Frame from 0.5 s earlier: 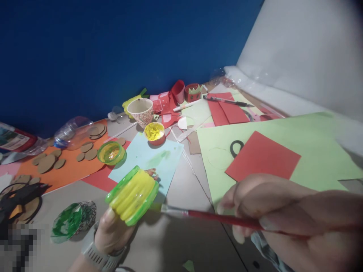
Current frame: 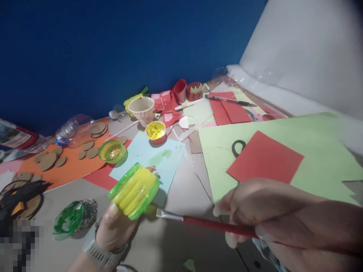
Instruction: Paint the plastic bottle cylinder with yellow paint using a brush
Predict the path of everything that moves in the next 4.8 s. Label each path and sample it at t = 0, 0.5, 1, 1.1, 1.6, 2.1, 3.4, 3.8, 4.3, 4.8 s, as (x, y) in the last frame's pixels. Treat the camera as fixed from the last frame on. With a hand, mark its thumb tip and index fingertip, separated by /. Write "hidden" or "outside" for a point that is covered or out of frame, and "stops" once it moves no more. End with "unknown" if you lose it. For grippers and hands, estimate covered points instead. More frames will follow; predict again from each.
yellow and green plastic bottle cylinder: (135, 190) (136, 191) (122, 208) (120, 209) (120, 206) (130, 194) (121, 175) stops
red-handled paintbrush: (244, 222) (240, 221) (242, 215) (239, 215) (239, 215) (278, 188) (181, 193) (167, 201) (165, 205) (166, 207)
left hand: (110, 201)/(133, 170) (107, 201)/(130, 168) (119, 196)/(143, 183) (124, 197)/(141, 185) (124, 193)/(138, 183) (94, 205)/(132, 175) (112, 176)/(125, 160) (112, 177)/(123, 158) (111, 177)/(124, 163) (111, 177)/(121, 160)

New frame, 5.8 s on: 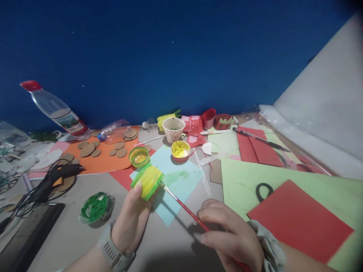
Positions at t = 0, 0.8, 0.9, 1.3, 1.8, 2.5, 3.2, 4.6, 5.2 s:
red-handled paintbrush: (201, 222) (231, 219) (229, 221) (193, 229) (182, 236) (180, 233) (181, 237) (185, 237) (186, 232)
right hand: (221, 257)/(203, 245) (225, 221)/(211, 220) (225, 219)/(211, 219) (216, 264)/(197, 251) (193, 247)/(186, 258) (190, 245)/(184, 255) (191, 243)/(184, 257) (194, 244)/(190, 259) (191, 247)/(188, 259)

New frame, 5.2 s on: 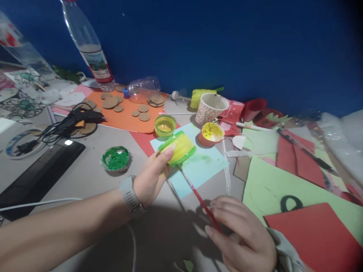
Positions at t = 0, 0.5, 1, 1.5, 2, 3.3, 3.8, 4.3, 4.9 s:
yellow and green plastic bottle cylinder: (178, 149) (177, 149) (178, 149) (177, 149) (178, 150) (170, 151) (171, 152) (181, 159) (111, 68)
red-handled paintbrush: (207, 210) (210, 209) (208, 213) (209, 210) hidden hidden hidden (273, 179) (292, 207)
left hand: (173, 144)/(182, 139) (173, 144)/(182, 141) (173, 144)/(183, 140) (173, 144)/(182, 139) (173, 145)/(181, 140) (159, 140)/(170, 137) (159, 144)/(170, 136) (180, 163)/(180, 146) (128, 71)/(130, 68)

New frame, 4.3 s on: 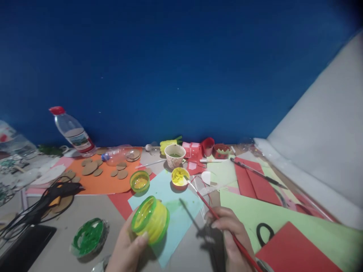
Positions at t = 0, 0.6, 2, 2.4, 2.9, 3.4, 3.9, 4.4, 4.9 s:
yellow and green plastic bottle cylinder: (151, 220) hidden (94, 213) (96, 211) (97, 218) (94, 218) (96, 215) stops
red-handled paintbrush: (221, 221) (243, 247) (250, 267) (249, 264) stops
left hand: (146, 228)/(151, 204) (92, 178)/(99, 162) (109, 197)/(104, 179) (109, 198)/(104, 177) (109, 199)/(106, 181) (106, 200)/(106, 182) (107, 196)/(106, 176) (100, 199)/(100, 169) (137, 200)/(133, 158)
right hand: (228, 228)/(215, 227) (226, 225)/(213, 222) (221, 238)/(211, 230) (219, 235)/(208, 227) (221, 237)/(209, 230) (219, 233)/(208, 230) (219, 228)/(206, 228) stops

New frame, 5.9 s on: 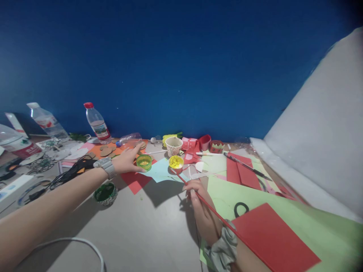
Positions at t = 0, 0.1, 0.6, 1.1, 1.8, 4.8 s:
red-handled paintbrush: (216, 213) (216, 213) (209, 212) (208, 213) (205, 215) (198, 189)
yellow and green plastic bottle cylinder: (144, 162) (144, 162) (141, 162) (144, 180) (149, 186) (178, 200)
left hand: (146, 170)/(144, 142) (145, 168)/(143, 142) (141, 168)/(141, 142) (144, 188)/(147, 155) (146, 182)/(144, 166) (171, 200)/(162, 177)

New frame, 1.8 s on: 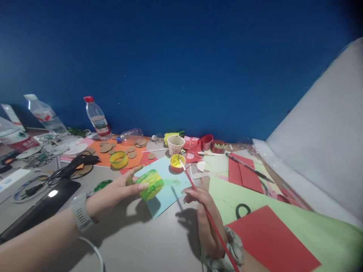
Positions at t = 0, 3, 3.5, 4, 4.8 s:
red-handled paintbrush: (209, 216) (201, 188) (202, 190) (203, 192) (201, 162)
yellow and green plastic bottle cylinder: (150, 184) (180, 199) (179, 196) (179, 195) (178, 192)
left hand: (148, 181)/(146, 164) (173, 199)/(163, 176) (171, 189)/(160, 174) (168, 187)/(164, 175) (171, 197)/(163, 174)
right hand: (198, 205)/(187, 192) (196, 199)/(192, 204) unknown

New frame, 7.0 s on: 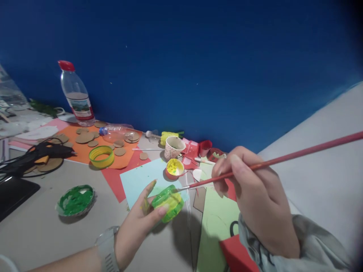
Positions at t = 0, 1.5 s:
left hand: (166, 199)/(156, 181) (171, 205)/(159, 183)
right hand: (233, 153)/(226, 176) (240, 149)/(232, 163)

